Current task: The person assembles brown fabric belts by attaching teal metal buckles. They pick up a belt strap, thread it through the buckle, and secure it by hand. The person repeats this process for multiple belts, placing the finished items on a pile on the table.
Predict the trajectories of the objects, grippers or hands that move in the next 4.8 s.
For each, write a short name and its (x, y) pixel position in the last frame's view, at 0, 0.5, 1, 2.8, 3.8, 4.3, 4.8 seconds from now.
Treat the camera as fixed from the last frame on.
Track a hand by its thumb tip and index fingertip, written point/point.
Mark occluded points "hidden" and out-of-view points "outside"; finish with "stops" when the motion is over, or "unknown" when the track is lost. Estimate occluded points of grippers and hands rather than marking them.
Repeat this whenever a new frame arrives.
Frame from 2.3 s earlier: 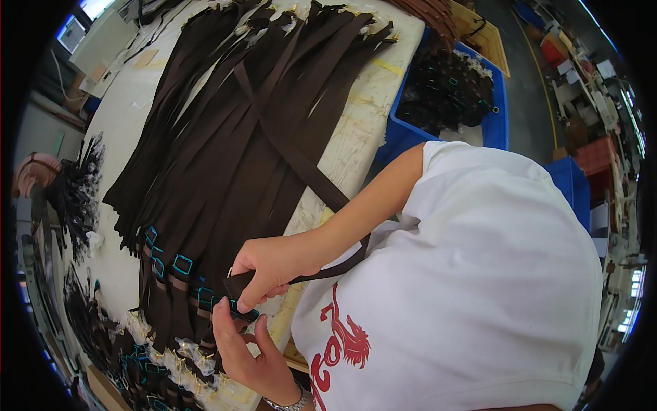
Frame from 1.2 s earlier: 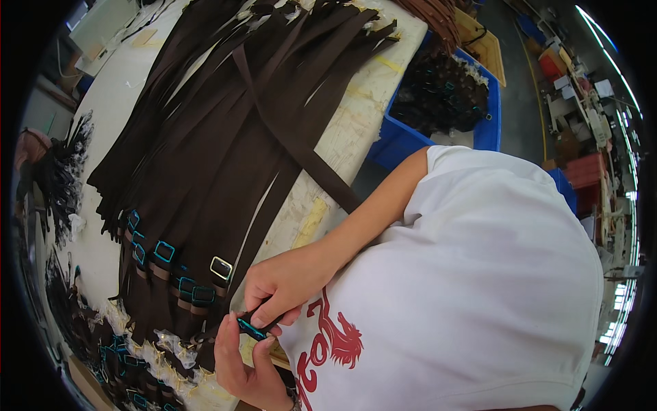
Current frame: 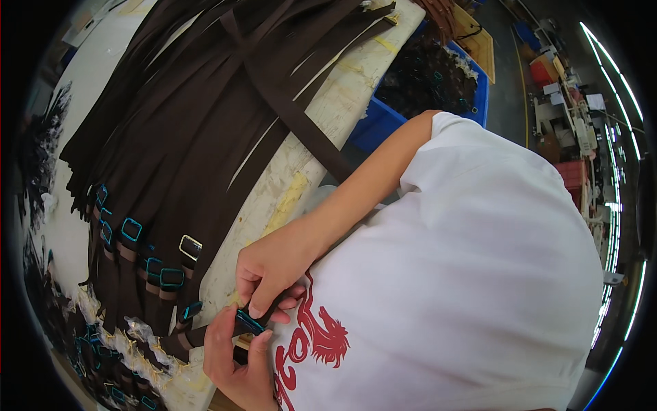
brown fabric belt with teal buckle: (251, 321) (244, 309) (215, 324) (223, 321) (239, 300) (226, 319) (229, 316)
left hand: (263, 337)/(233, 310) (252, 323)/(227, 299) (223, 333)/(203, 332) (232, 332)/(197, 317) (244, 316)/(233, 316) (216, 329)/(226, 334) (230, 331)/(227, 333)
right hand: (256, 317)/(276, 323) (247, 303)/(257, 298) (230, 323)/(243, 315) (240, 325)/(212, 323) (251, 296)/(236, 298) (225, 336)/(226, 313) (237, 330)/(225, 318)

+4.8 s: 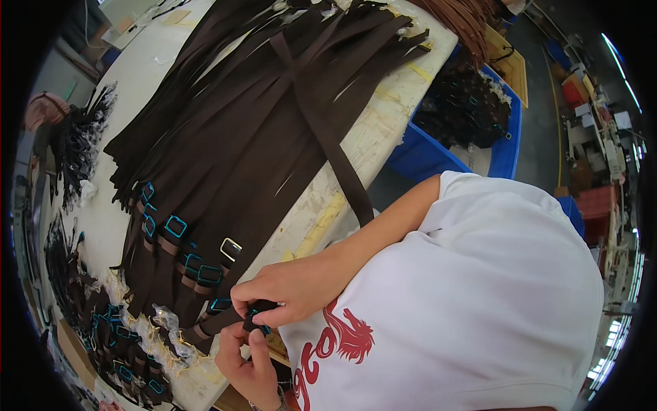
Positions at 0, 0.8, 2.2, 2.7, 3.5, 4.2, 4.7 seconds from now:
brown fabric belt with teal buckle: (259, 314) (129, 313) (255, 325) (269, 329) (273, 326) (265, 328) (268, 338)
left hand: (257, 328)/(254, 330) (123, 393)/(118, 362) (240, 351)/(232, 339) (261, 349)/(261, 340) (266, 339)/(275, 344) (257, 332)/(268, 340) (259, 342)/(269, 349)
right hand: (265, 326)/(256, 315) (162, 313)/(139, 286) (270, 334)/(268, 324) (278, 325)/(275, 329) (280, 324)/(273, 326) (286, 338)/(266, 320) (292, 350)/(258, 332)

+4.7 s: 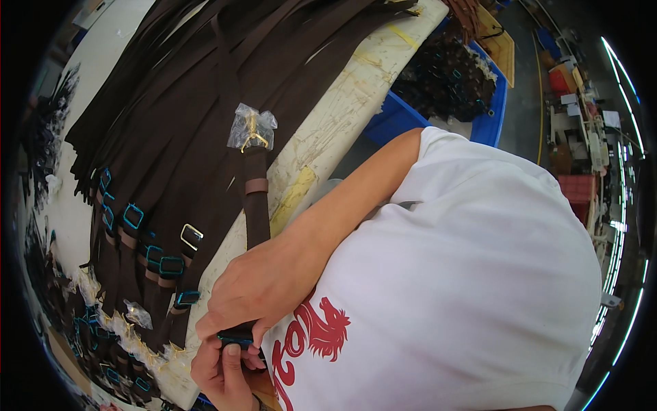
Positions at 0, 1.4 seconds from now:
left hand: (230, 339)/(241, 346) (220, 331)/(208, 317)

